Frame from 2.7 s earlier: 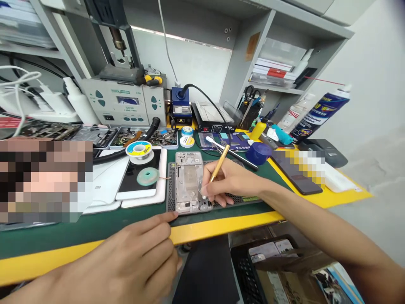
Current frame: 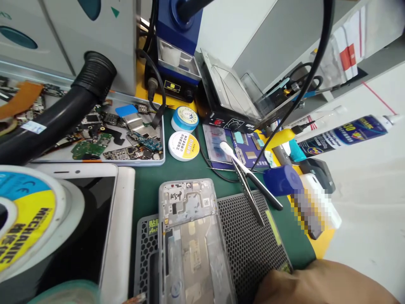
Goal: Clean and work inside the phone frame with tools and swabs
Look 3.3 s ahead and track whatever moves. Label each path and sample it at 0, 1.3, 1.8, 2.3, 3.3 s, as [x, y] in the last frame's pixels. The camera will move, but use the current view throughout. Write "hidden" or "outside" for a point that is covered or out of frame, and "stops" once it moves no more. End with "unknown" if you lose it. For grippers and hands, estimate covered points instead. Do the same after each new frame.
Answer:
metal tweezers: [249, 193] [249, 193] [249, 193] [241, 183] [311, 243]

